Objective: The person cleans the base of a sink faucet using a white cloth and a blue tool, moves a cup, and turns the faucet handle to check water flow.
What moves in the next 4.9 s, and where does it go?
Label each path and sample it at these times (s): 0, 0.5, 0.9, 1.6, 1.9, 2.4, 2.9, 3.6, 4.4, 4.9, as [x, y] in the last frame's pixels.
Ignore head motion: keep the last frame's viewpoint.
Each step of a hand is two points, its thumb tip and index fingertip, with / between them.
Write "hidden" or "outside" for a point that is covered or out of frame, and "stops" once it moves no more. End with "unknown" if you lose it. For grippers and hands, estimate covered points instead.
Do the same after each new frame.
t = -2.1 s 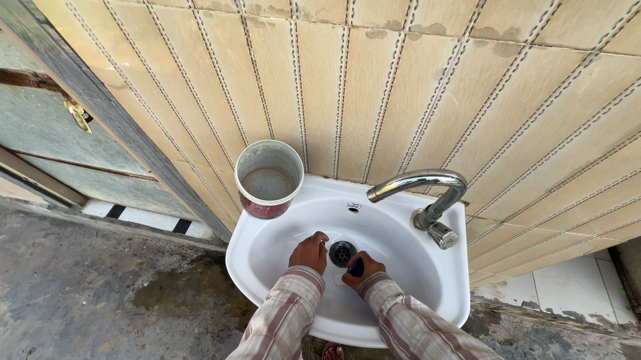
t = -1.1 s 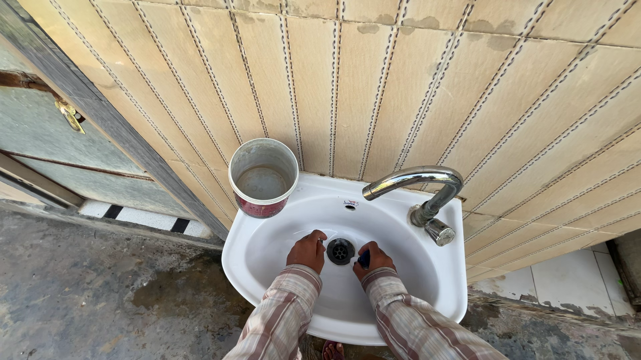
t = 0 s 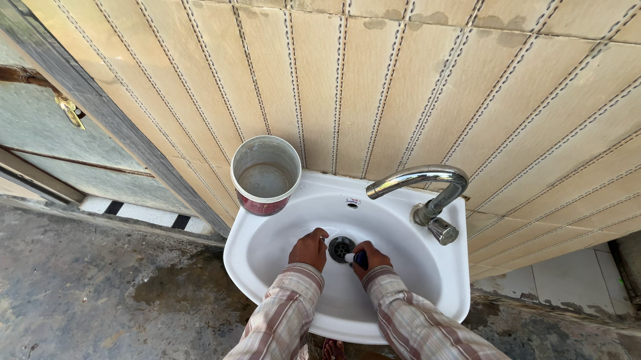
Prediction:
blue-handled brush with white tip: [359, 258] [365, 258] [370, 254] [356, 269] [373, 255] [375, 251] [377, 251] [359, 264] [376, 255] [371, 262]
right hand: [354, 267]/[358, 252] [355, 264]/[363, 251] [360, 259]/[368, 247] [346, 279]/[349, 273] [368, 260]/[370, 247] [372, 257]/[373, 245] [375, 258]/[377, 243] [360, 270]/[354, 252] [374, 260]/[373, 242] [367, 271]/[366, 256]

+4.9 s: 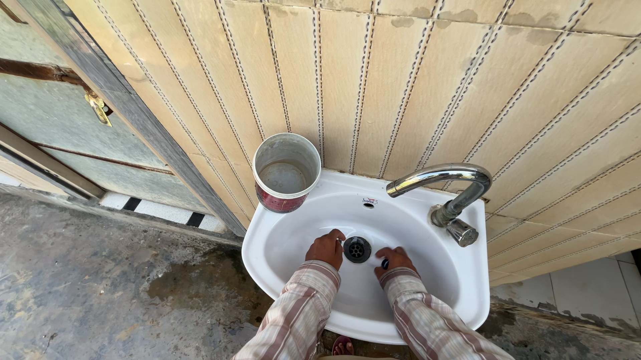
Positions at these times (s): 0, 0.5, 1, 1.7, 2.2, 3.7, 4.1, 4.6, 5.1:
blue-handled brush with white tip: [385, 263] [383, 267] [378, 266] [368, 255] [369, 256] [388, 243] [377, 244] [367, 244] [367, 240]
left hand: [337, 243]/[342, 240] [337, 244]/[341, 241] [336, 244]/[340, 242] [354, 251]/[355, 247] [357, 257]/[356, 251] [336, 233]/[341, 239] [336, 231]/[340, 239] [352, 245]/[355, 236] [335, 229]/[334, 225]
right hand: [380, 272]/[380, 258] [376, 273]/[374, 261] [369, 270]/[367, 262] [362, 267]/[363, 248] [360, 266]/[368, 244] [382, 249]/[387, 236] [370, 251]/[366, 234] [365, 249]/[363, 227] [370, 252]/[362, 223]

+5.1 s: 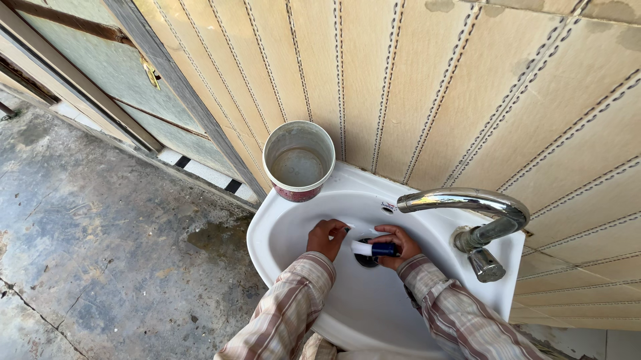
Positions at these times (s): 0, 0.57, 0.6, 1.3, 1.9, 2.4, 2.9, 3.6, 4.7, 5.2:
blue-handled brush with white tip: [378, 249] [374, 255] [373, 255] [377, 257] [377, 254] [376, 257] [383, 256] [374, 271] [370, 249] [370, 265]
left hand: [345, 230]/[345, 226] [351, 244]/[348, 243] [349, 243]/[347, 242] [356, 251]/[355, 244] [358, 243]/[359, 240] [355, 245]/[354, 245] [344, 236]/[344, 237] stops
right hand: [379, 263]/[376, 230] [375, 269]/[370, 235] [375, 269]/[370, 236] [373, 270]/[364, 247] [369, 266]/[373, 218] [367, 264]/[364, 246] [376, 262]/[377, 252] [368, 284]/[367, 270] [366, 256]/[362, 245] [368, 280]/[361, 273]

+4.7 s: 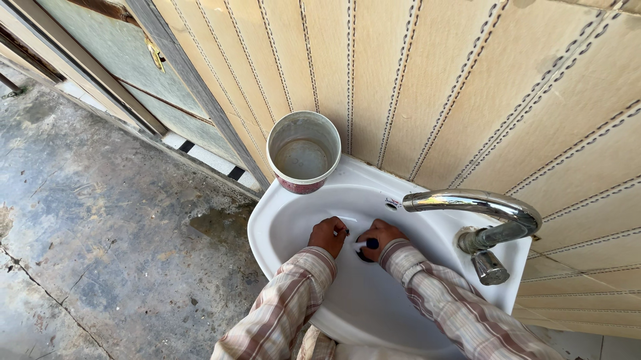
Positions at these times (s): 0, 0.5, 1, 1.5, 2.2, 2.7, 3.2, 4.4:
blue-handled brush with white tip: [370, 244] [368, 260] [381, 239] [384, 270] [373, 305] [382, 319] [367, 297] [390, 265]
left hand: [343, 231]/[343, 231] [343, 231]/[343, 230] [343, 231]/[343, 230] [343, 231]/[343, 232] [330, 258]/[331, 255] [327, 266]/[326, 265] [308, 260]/[309, 258] [311, 257]/[312, 256]
right hand: [365, 251]/[362, 240] [366, 275]/[360, 268] [386, 246]/[381, 239] [382, 279]/[380, 271] [375, 317]/[374, 307] [385, 329]/[384, 319] [360, 310]/[359, 300] [386, 276]/[400, 260]

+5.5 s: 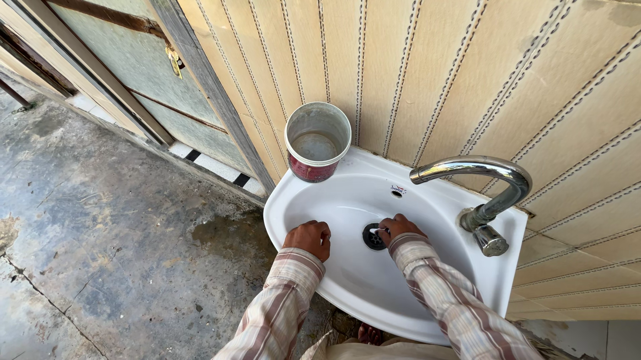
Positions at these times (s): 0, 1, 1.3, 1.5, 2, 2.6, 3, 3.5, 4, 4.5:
blue-handled brush with white tip: [381, 231] [382, 248] [393, 242] [386, 217] [388, 265] [383, 267] [380, 269] [375, 271] [373, 295] [371, 296]
right hand: [379, 240]/[380, 231] [384, 259]/[379, 247] [393, 250]/[388, 244] [385, 224]/[382, 212] [394, 253]/[383, 243] [400, 249]/[398, 243] [362, 276]/[365, 273] [370, 281]/[370, 275] [364, 290]/[364, 287] [382, 290]/[385, 290]

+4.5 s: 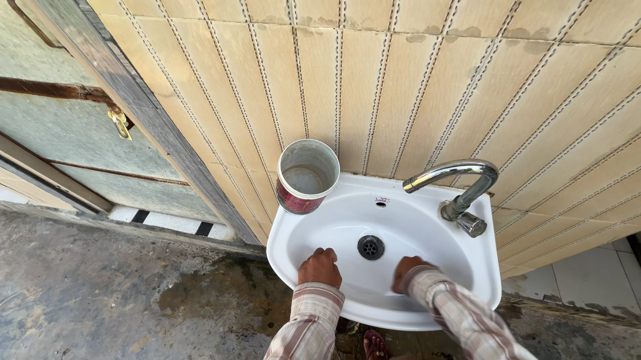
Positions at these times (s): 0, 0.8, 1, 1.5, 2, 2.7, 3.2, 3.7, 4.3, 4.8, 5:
red and white plastic cup: [307, 175] [307, 175] [307, 175] [307, 175] [307, 175] [306, 176] [311, 197] [308, 194] [310, 206] [343, 221] [368, 232]
blue-handled brush with white tip: [390, 296] [389, 299] [429, 290] [427, 297] [398, 296] [414, 267] [372, 245] [369, 230] [375, 245] [401, 264] [461, 237]
left hand: [331, 267]/[331, 263] [333, 268]/[332, 266] [332, 268]/[331, 267] [333, 269]/[333, 268] [333, 264]/[334, 262] [295, 178]/[266, 159] [317, 198]/[318, 161] [317, 192]/[323, 156] [314, 208]/[325, 170] [360, 229]/[369, 193] [348, 226]/[350, 197]
right hand: [397, 288]/[399, 288] [380, 298]/[377, 296] [429, 286]/[430, 285] [421, 292]/[425, 291] [398, 295]/[387, 292] [410, 272]/[406, 265] [371, 238]/[366, 233] [363, 220]/[360, 217] [371, 237]/[365, 232] [408, 253]/[399, 254] [453, 239]/[456, 222]

